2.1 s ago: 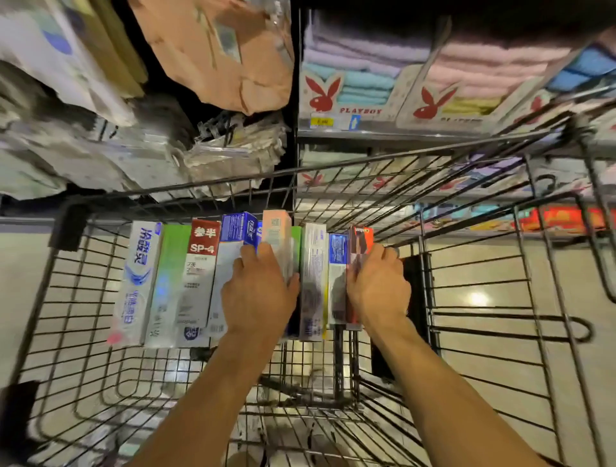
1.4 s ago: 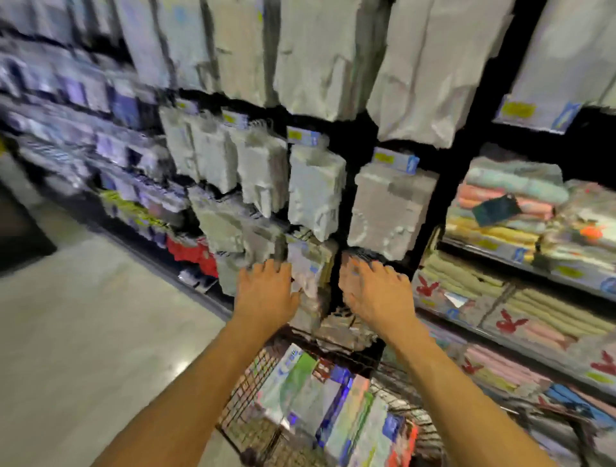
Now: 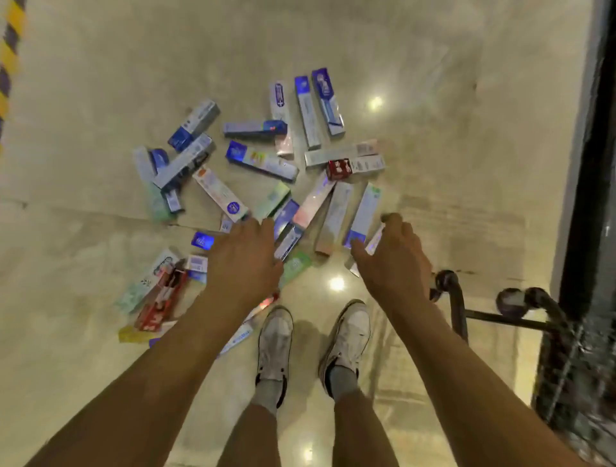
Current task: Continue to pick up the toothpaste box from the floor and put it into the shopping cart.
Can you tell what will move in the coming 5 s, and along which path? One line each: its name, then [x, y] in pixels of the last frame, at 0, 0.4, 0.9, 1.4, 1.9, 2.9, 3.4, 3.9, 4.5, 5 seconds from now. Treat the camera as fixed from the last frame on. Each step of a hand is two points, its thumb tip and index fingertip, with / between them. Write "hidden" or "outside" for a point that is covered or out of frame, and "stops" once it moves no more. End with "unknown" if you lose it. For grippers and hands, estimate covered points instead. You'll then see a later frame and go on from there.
green and silver toothpaste box: [287, 272] [287, 272] [284, 277] [287, 241] hidden hidden outside outside outside hidden
iridescent white toothpaste box: [334, 218] [334, 218] [335, 218] [370, 216] hidden hidden hidden outside outside hidden
left hand: [276, 262]/[264, 238] [287, 290]/[280, 273] [286, 290]/[276, 272] [294, 261]/[268, 243] unknown
right hand: [355, 239]/[383, 220] [326, 244]/[345, 236] [319, 232]/[340, 226] [355, 241]/[386, 232] unknown

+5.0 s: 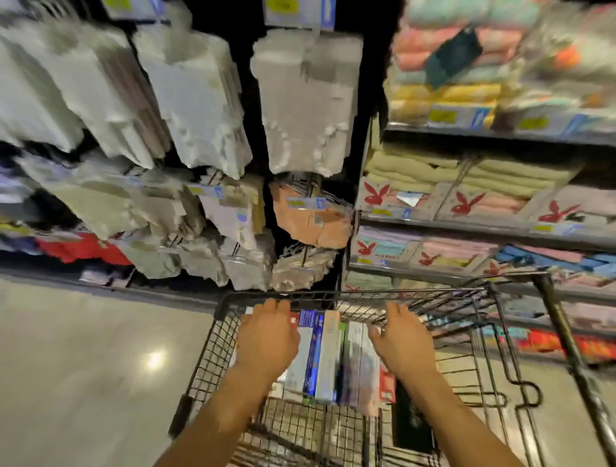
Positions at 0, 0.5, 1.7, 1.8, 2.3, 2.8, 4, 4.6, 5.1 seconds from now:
pale pink toothpaste box: outside outside outside outside outside outside [12, 416] [299, 335] [312, 337]
slim white toothpaste box with pink markings: outside outside outside outside outside outside [164, 341] [441, 365] [400, 352]
left hand: [296, 326]/[288, 309] [9, 360]/outside outside outside outside outside [39, 443]/outside [314, 358]/[282, 347] [323, 349]/[301, 342]
right hand: [369, 323]/[385, 305] [107, 280]/[131, 237] outside outside outside outside [154, 388]/[193, 351] [427, 387]/[452, 389] [390, 371]/[408, 375]

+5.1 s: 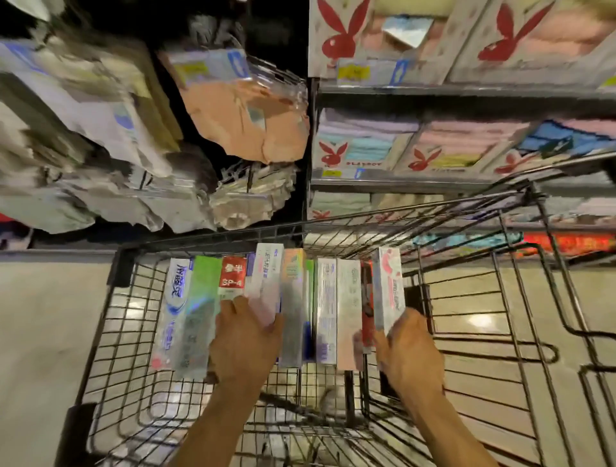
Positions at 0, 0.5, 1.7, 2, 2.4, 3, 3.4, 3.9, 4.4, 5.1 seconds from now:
pale pink toothpaste box: [265, 294] [263, 292] [276, 302] stops
right hand: [376, 324]/[401, 326] [363, 316]/[385, 317] unknown

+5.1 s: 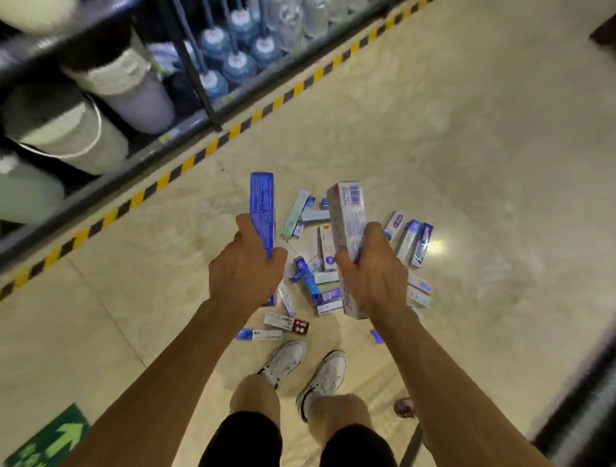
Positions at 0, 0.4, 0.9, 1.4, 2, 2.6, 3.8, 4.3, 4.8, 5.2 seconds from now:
slim blue toothpaste box: [262, 231] [514, 194] hidden hidden outside outside outside stops
white toothpaste box with blue print and barcode: [348, 241] outside hidden hidden outside outside hidden hidden hidden hidden
left hand: [275, 244]/[248, 224] [562, 221]/[502, 113] unknown
right hand: [341, 247]/[362, 238] outside unknown

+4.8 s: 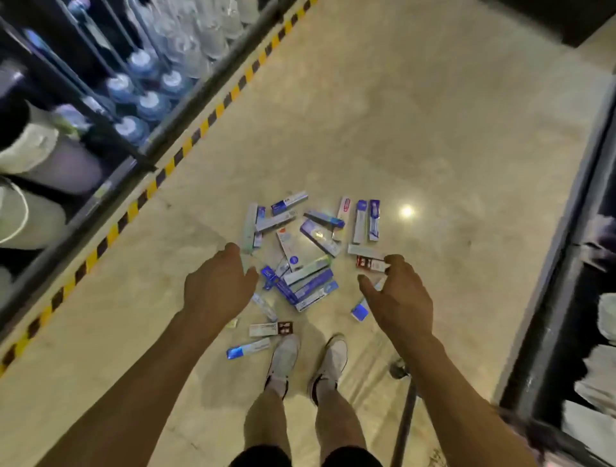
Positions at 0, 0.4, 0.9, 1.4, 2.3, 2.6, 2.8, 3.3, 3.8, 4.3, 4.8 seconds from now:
shiny blue toothpaste box with a 7: [279, 285] [279, 285] [275, 282] [275, 285] [320, 283] [493, 369] outside outside outside outside outside
dark blue toothpaste box with barcode: [313, 283] [313, 283] [311, 285] [318, 285] [430, 304] outside outside outside outside outside outside
left hand: [253, 265]/[236, 252] [277, 285]/[265, 285] [286, 281]/[270, 287] [283, 285]/[272, 284] [358, 278]/[312, 245] [593, 409]/[512, 310] outside outside outside outside outside
right hand: [359, 275]/[384, 261] [334, 291]/[349, 285] [313, 280]/[320, 290] [316, 281]/[325, 284] [407, 291]/[442, 276] outside outside outside outside outside outside

